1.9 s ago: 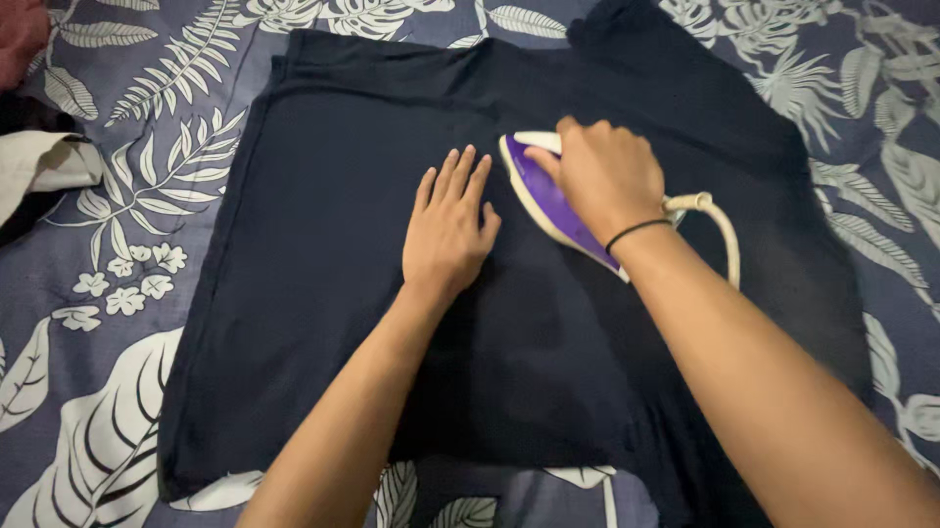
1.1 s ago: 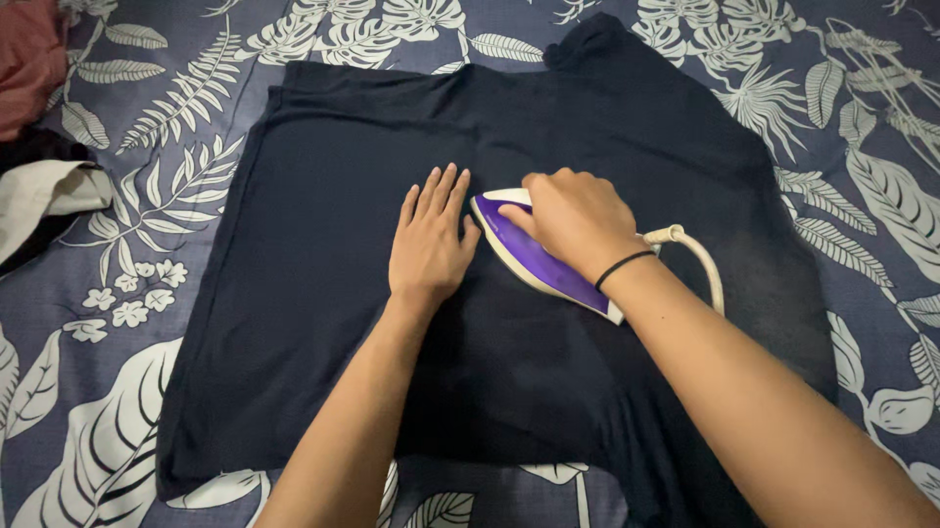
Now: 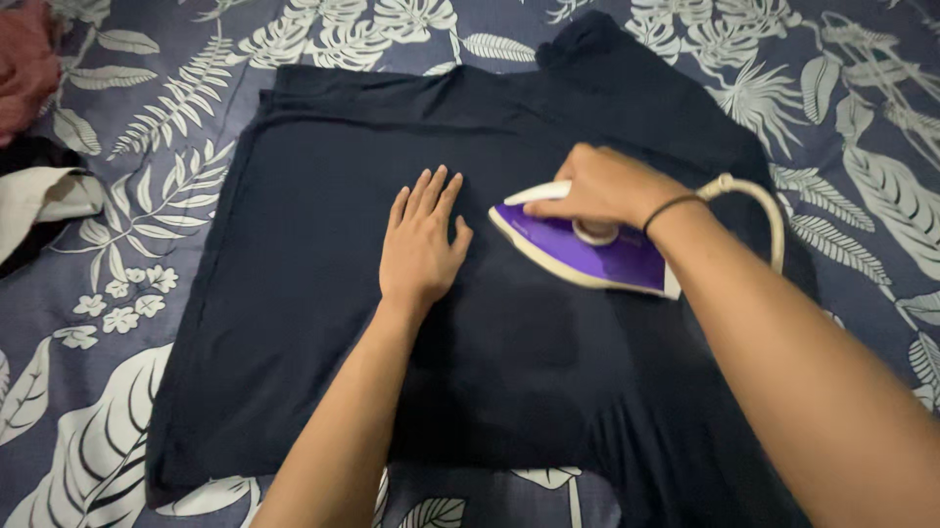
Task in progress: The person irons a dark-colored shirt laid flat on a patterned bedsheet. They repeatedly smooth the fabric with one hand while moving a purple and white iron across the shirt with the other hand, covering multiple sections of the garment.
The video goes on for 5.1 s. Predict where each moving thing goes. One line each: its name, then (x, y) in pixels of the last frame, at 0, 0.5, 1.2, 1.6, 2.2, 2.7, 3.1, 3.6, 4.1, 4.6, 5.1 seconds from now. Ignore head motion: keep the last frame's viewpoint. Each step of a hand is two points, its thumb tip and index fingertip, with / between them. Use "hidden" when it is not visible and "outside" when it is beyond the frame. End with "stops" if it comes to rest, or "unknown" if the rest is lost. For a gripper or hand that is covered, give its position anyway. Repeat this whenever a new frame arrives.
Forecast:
purple and white iron: (595, 245) (580, 238) (573, 176) (574, 218) (550, 220) (553, 188) (537, 221) (596, 214) (635, 233) (552, 242) (560, 262)
left hand: (460, 220)/(453, 173) (457, 218)/(450, 173) (461, 219)/(453, 175) (459, 219)/(451, 174) (463, 217)/(452, 170) (462, 217)/(450, 168) (450, 204)/(438, 158) (454, 207)/(443, 160) (453, 209)/(441, 163) (449, 207)/(441, 171) (446, 208)/(438, 175)
right hand: (531, 212)/(566, 203) (526, 215)/(565, 189) (524, 139)/(568, 135) (515, 189)/(554, 175) (499, 195)/(543, 175) (500, 157)/(545, 146) (473, 202)/(519, 187) (538, 200)/(581, 183) (566, 209)/(614, 215) (483, 230)/(532, 214) (491, 248)/(540, 226)

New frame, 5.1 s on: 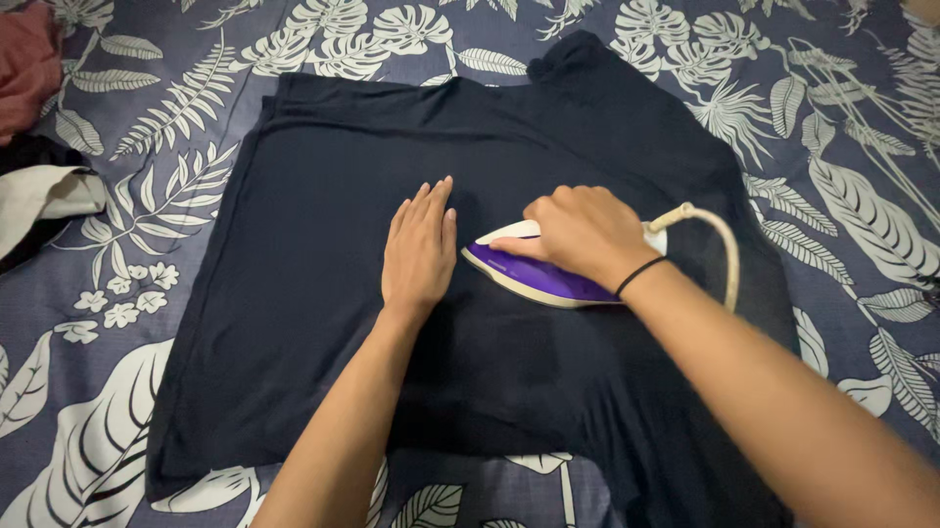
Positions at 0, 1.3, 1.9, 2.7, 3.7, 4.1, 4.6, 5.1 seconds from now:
purple and white iron: (558, 265) (732, 268) (773, 281) (766, 251) (750, 248) (746, 204) (724, 241) (695, 231)
left hand: (450, 212)/(444, 179) (456, 207)/(448, 173) (634, 173)/(632, 163) (736, 144)/(750, 146) (618, 214)/(621, 173) (613, 209)/(612, 164) (607, 210)/(607, 163) (602, 212)/(603, 164)
right hand: (493, 250)/(540, 231) (667, 241)/(726, 253) (717, 248)/(777, 247) (728, 201)/(762, 199) (702, 209)/(743, 199) (710, 160)/(760, 160) (666, 214)/(699, 207) (646, 202)/(689, 189)

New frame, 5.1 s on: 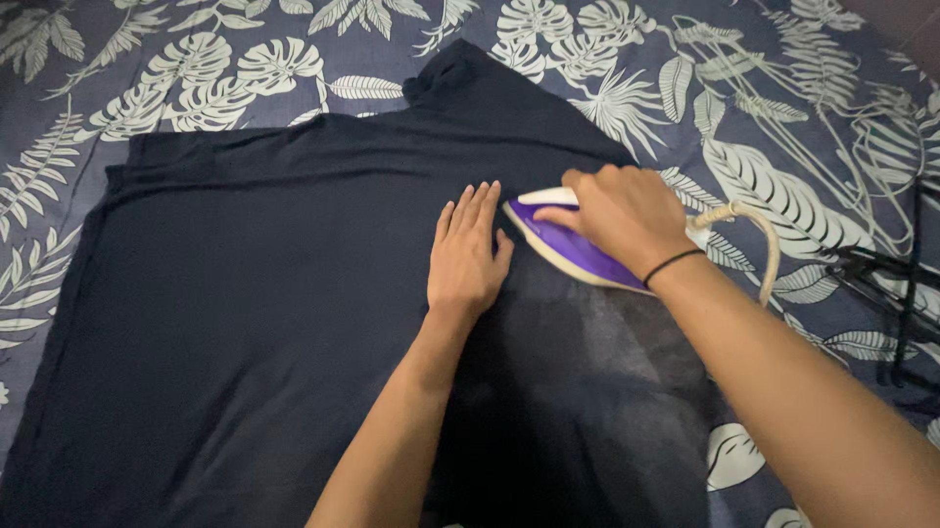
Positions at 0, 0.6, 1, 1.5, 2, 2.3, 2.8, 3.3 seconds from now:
purple and white iron: (590, 239) (585, 199) (580, 257) (564, 220) (567, 210) (558, 248) (566, 241) (557, 188)
left hand: (501, 231)/(492, 181) (493, 230)/(480, 184) (473, 239)/(464, 192) (471, 238)/(458, 191) (472, 242)/(458, 194) (463, 243)/(447, 195) (445, 161)/(447, 150) (453, 151)/(453, 125)
right hand: (537, 217)/(579, 197) (536, 166)/(584, 163) (520, 231)/(559, 218) (513, 188)/(558, 176) (512, 180)/(559, 172) (502, 231)/(539, 212) (512, 216)/(557, 197) (508, 150)/(550, 143)

